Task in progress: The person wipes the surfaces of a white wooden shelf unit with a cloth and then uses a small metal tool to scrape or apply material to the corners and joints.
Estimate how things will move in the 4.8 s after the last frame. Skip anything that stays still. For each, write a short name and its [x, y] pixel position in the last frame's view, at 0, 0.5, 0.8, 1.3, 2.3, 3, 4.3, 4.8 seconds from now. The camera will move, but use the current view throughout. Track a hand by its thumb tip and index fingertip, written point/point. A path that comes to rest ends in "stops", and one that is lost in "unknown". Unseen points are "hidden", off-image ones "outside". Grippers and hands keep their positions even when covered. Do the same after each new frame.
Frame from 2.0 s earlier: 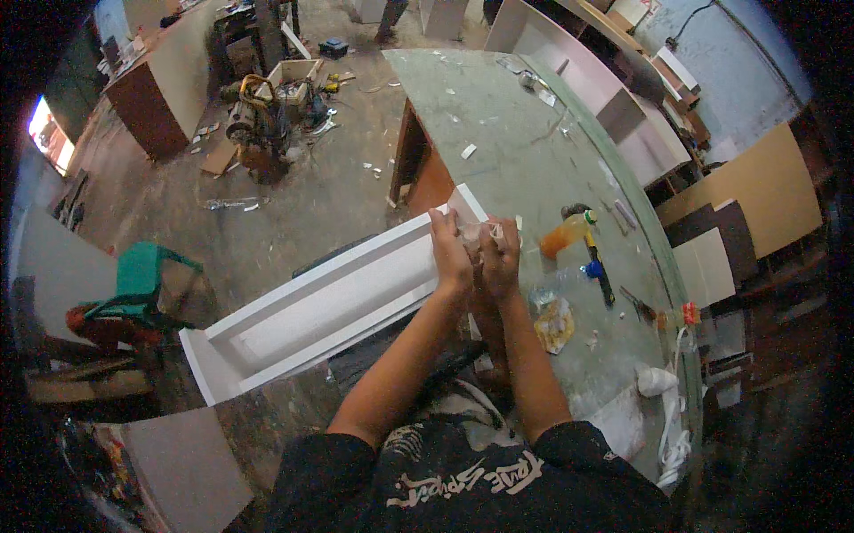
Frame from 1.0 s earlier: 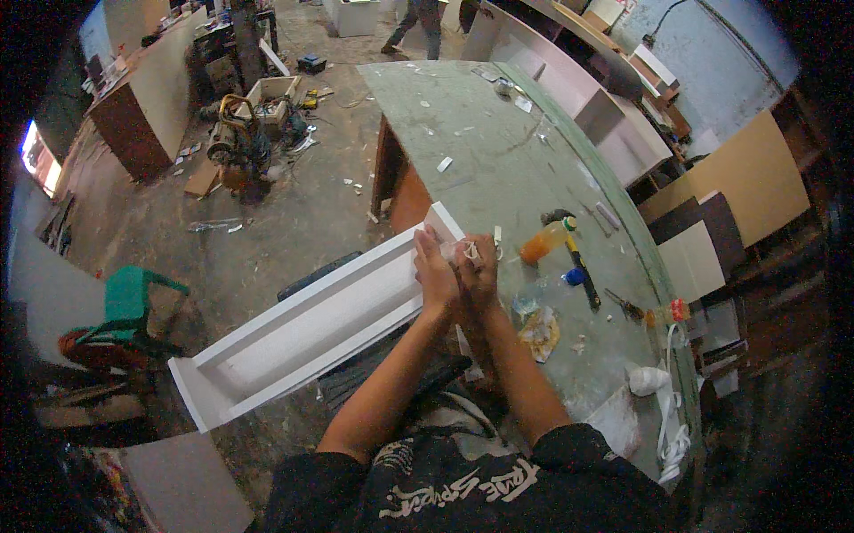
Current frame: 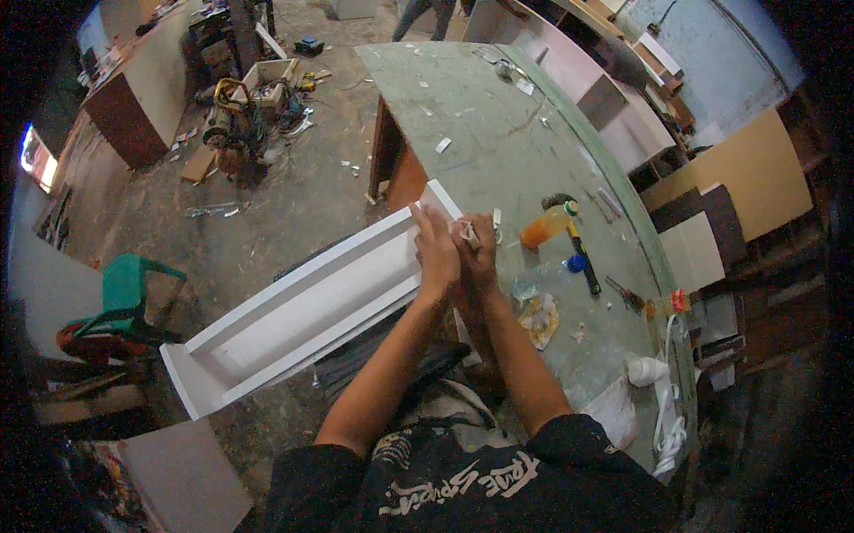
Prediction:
white wooden shelf unit: [314, 301] [314, 306] [310, 307] [313, 306] [346, 293] [375, 289] [383, 280] [387, 291]
stained beige cloth: [466, 233] [467, 238] [464, 240] [468, 237] [478, 255] [470, 230] [478, 227] [462, 194]
left hand: [432, 212]/[415, 208] [431, 216]/[413, 212] [429, 224]/[412, 214] [445, 226]/[437, 220] [366, 335]/[336, 316] [359, 354]/[338, 319] [352, 347]/[335, 323] [354, 360]/[339, 341]
right hand: [451, 230]/[458, 225] [455, 237]/[459, 226] [454, 236]/[458, 230] [458, 232]/[458, 231] [478, 248]/[477, 203] [467, 218]/[471, 189] [485, 240]/[473, 210] [454, 198]/[464, 200]

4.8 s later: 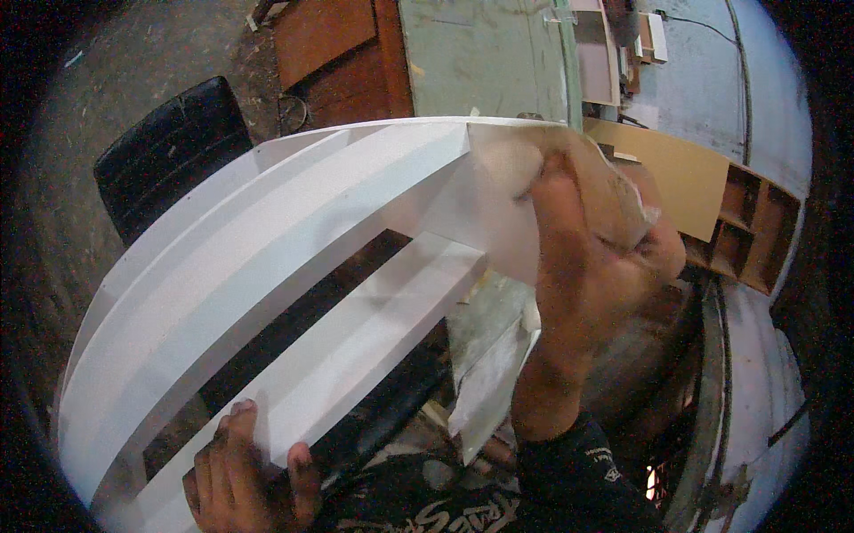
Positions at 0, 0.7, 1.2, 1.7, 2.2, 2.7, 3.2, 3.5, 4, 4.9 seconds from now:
white wooden shelf unit: [300, 273] [310, 272] [294, 267] [300, 266] [291, 271] [289, 277] [280, 283] [276, 283] [246, 291] [249, 304]
stained beige cloth: [574, 173] [582, 181] [552, 166] [565, 181] [563, 144] [532, 215] [510, 235] [501, 144] [467, 91] [499, 68]
left hand: [287, 448]/[242, 413] [287, 458]/[250, 423] [268, 436]/[225, 401] [279, 434]/[235, 400] [272, 435]/[229, 402] [266, 425]/[234, 397] [262, 436]/[234, 402] [268, 423]/[227, 389] [271, 389]/[236, 361] [275, 390]/[246, 364]
right hand: [549, 165]/[573, 188] [557, 183]/[574, 201] [538, 163]/[547, 160] [542, 177]/[558, 174] [541, 141]/[557, 155] [523, 195]/[536, 220] [510, 244]/[534, 234] [506, 141]/[518, 99] [448, 104]/[487, 91] [499, 100]/[523, 51]

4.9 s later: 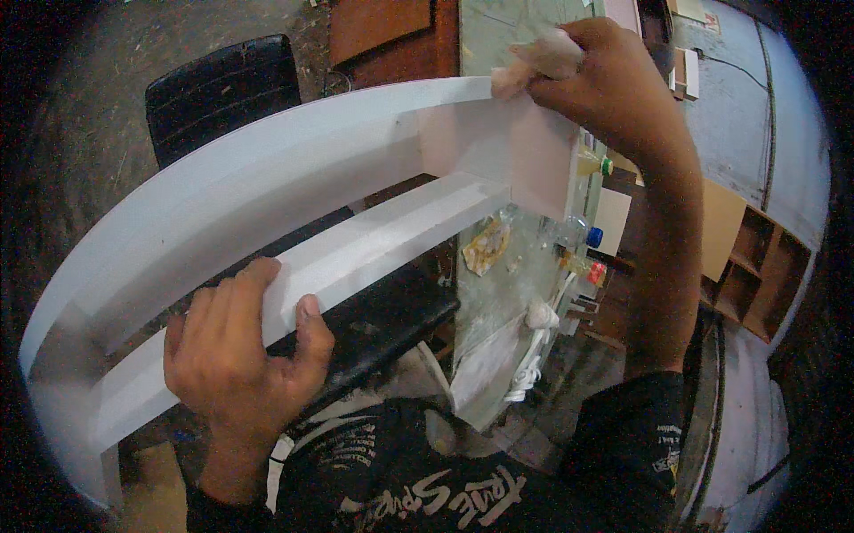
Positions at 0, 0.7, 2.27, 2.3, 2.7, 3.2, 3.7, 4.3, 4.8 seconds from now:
white wooden shelf unit: [294, 207] [282, 206] [212, 215] [214, 211] [223, 162] [219, 154] [213, 157] [244, 220] [253, 228]
stained beige cloth: [538, 60] [513, 54] [548, 74] [547, 68] hidden hidden hidden [504, 57] [499, 51]
left hand: [293, 302]/[271, 269] [293, 291]/[263, 262] [385, 269]/[329, 259] [389, 267]/[334, 255] [384, 223]/[329, 212] [366, 218]/[315, 213] [364, 245]/[333, 213] [223, 361]/[191, 349] [176, 375]/[145, 380]
right hand: [535, 84]/[558, 50] [529, 65]/[529, 31] [548, 68]/[574, 52] [547, 70]/[574, 54] [535, 50]/[555, 31] [524, 53]/[547, 34] [520, 46]/[542, 30] [502, 58]/[537, 60] [501, 49]/[531, 49]

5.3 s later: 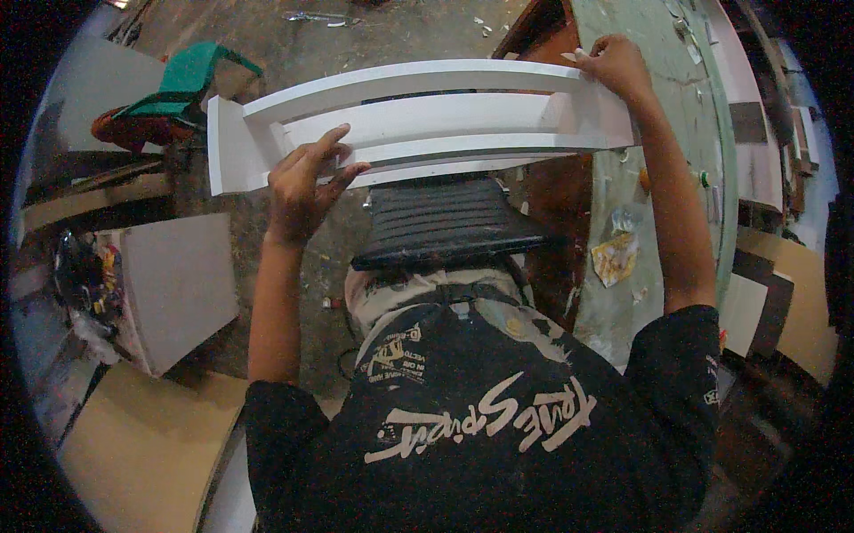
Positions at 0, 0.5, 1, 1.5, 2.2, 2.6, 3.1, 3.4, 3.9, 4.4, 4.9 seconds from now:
white wooden shelf unit: [420, 123] [426, 119] [424, 117] [427, 115] [419, 117] [414, 116] [427, 119] [434, 120] [435, 119] [431, 114] [429, 108]
stained beige cloth: [575, 56] [572, 53] [565, 47] [562, 44] [568, 47] [574, 47] [568, 45] stops
left hand: [365, 165]/[344, 126] [431, 156]/[403, 85] [488, 153]/[479, 77] [467, 152]/[466, 84] [322, 167]/[311, 124] [349, 166]/[332, 107] [295, 181]/[312, 133] [277, 185]/[303, 142] [287, 176]/[295, 136] [378, 160]/[369, 111] [457, 149]/[468, 96]

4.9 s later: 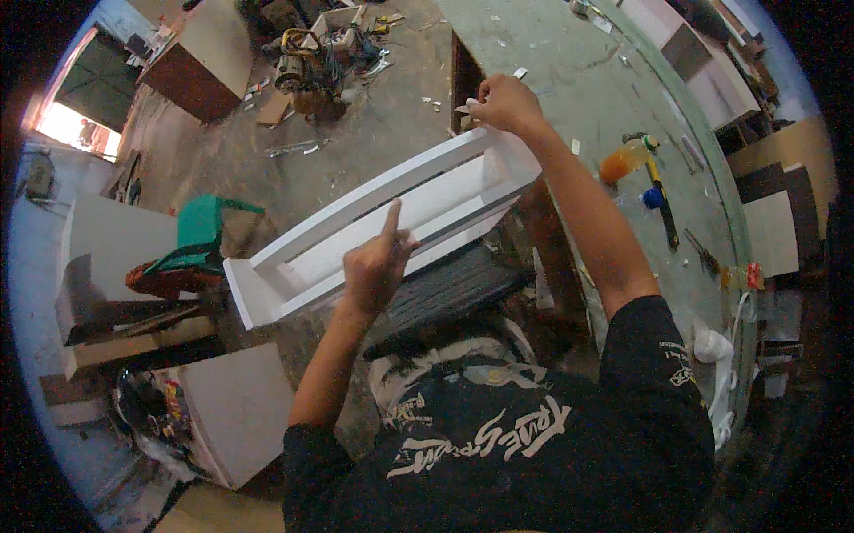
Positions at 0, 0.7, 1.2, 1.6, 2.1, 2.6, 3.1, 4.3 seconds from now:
white wooden shelf unit: [380, 220] [379, 223] [380, 227] [378, 225] [383, 227] [407, 210] [428, 201] [417, 204]
stained beige cloth: [468, 107] [470, 105] [472, 104] [473, 100] [472, 101] [592, 198] [647, 261] hidden
left hand: [413, 244]/[398, 201] [499, 195]/[496, 153] [522, 186]/[498, 135] [522, 185]/[503, 135] [467, 212]/[469, 167] [423, 241]/[420, 195] [519, 231]/[497, 176] [481, 234]/[466, 191]
right hand: [470, 107]/[488, 104] [468, 108]/[483, 100] [466, 108]/[482, 98] [468, 106]/[482, 100] [465, 103]/[479, 98] [662, 75]/[665, 83] [643, 266]/[654, 264] [536, 109]/[527, 89]

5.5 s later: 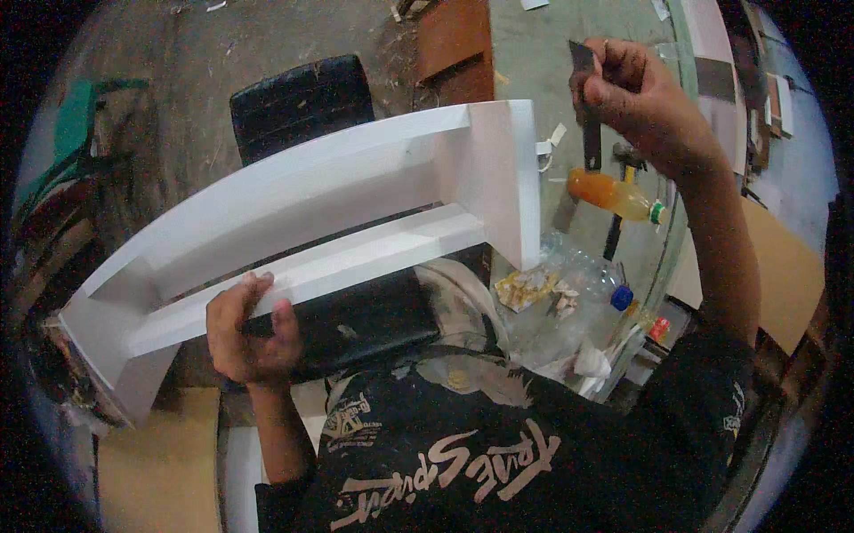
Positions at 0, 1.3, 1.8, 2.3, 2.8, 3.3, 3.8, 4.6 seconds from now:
white wooden shelf unit: [314, 227] [358, 206] [351, 202] [331, 203] [360, 195] [382, 190] [388, 187] [376, 184]
metal snap-off cutter blade: [587, 107] [370, 255] [343, 287] [336, 289] [371, 286] [395, 280] [416, 272] [416, 266]
left hand: [286, 301]/[254, 283] [335, 259]/[354, 244] [321, 287]/[334, 266] [316, 287]/[327, 269] [349, 282]/[361, 262] [366, 277]/[384, 254] [371, 269]/[387, 245] [376, 260]/[398, 238]
right hand: [581, 92]/[600, 92] [529, 250]/[537, 235] [548, 245]/[575, 203] [539, 250]/[574, 199] [529, 262]/[564, 207] [522, 297]/[546, 217] [526, 336]/[559, 224] [507, 363]/[557, 226]

